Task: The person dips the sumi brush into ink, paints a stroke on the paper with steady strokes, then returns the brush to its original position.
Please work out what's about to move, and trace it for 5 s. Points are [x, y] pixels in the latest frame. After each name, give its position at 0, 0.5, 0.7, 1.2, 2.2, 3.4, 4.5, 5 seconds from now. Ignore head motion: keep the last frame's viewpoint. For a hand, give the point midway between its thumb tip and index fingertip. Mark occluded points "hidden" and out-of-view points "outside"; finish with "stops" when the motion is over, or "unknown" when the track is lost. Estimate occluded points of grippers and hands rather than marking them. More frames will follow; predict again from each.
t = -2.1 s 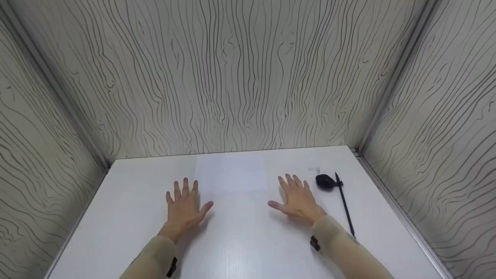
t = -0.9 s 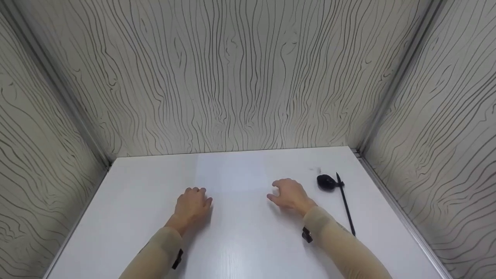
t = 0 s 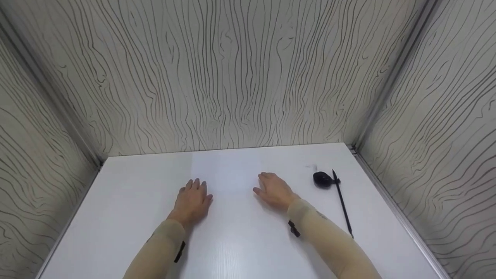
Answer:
white paper sheet: [227, 171] [227, 170] [227, 170] [228, 171] [228, 175] [231, 185] [237, 201] [239, 203]
right hand: [263, 188] [253, 194] [252, 195] [251, 197] [253, 202] [261, 213] [267, 233] [269, 236]

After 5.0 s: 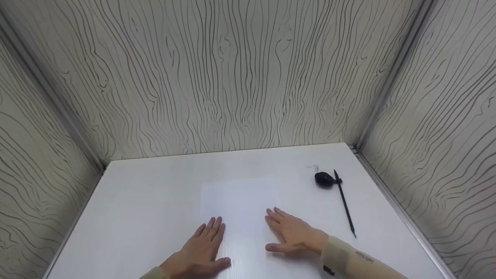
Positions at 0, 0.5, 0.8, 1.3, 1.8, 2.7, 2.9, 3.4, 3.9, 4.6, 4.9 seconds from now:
right hand: [271, 237] [276, 237] [284, 231] [304, 223] [322, 215] [349, 211] [350, 210] [348, 210] [348, 211] [344, 210] [344, 205]

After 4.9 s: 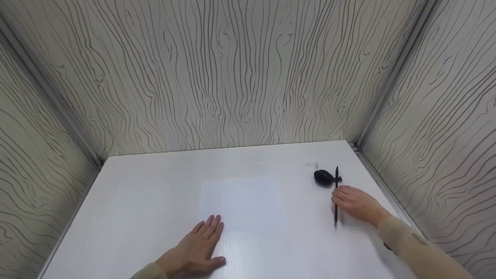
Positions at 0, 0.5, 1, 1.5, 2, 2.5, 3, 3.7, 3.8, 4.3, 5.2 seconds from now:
black sumi brush: [336, 196] [335, 184] [339, 168] [339, 158] [346, 151] [353, 154] [354, 160] [345, 160] [343, 158] [336, 160] [354, 158]
right hand: [343, 204] [339, 190] [341, 176] [345, 163] [352, 154] [360, 158] [361, 165] [352, 163] [350, 162] [340, 167] [361, 163]

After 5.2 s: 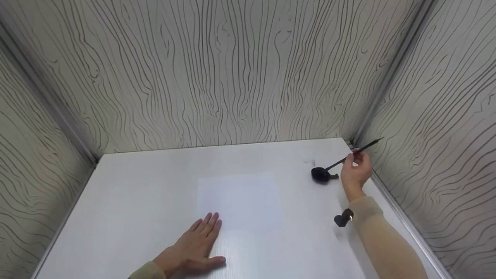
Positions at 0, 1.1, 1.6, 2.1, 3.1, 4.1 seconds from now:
black sumi brush: [351, 155] [342, 156] [330, 158] [349, 158] [363, 161] [364, 163]
right hand: [358, 160] [348, 160] [334, 166] [355, 163] [373, 163] [372, 167]

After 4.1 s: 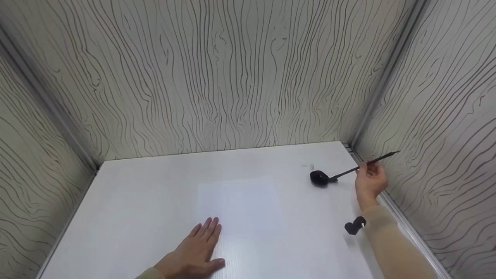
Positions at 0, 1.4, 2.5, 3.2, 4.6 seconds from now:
black sumi brush: [362, 166] [365, 166] [371, 165] [356, 154] [302, 154]
right hand: [370, 170] [373, 169] [380, 168] [365, 156] [309, 156]

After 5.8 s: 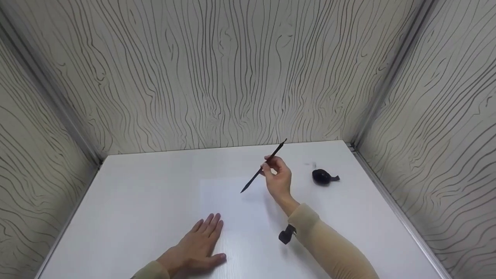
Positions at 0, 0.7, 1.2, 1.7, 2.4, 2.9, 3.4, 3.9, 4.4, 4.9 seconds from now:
black sumi brush: [263, 166] [249, 172] [244, 173] [247, 175] [251, 175] [256, 174] [263, 173] [266, 173] [270, 173] [273, 174]
right hand: [269, 168] [253, 174] [249, 176] [251, 178] [255, 178] [260, 178] [267, 177] [270, 177] [273, 178] [276, 179]

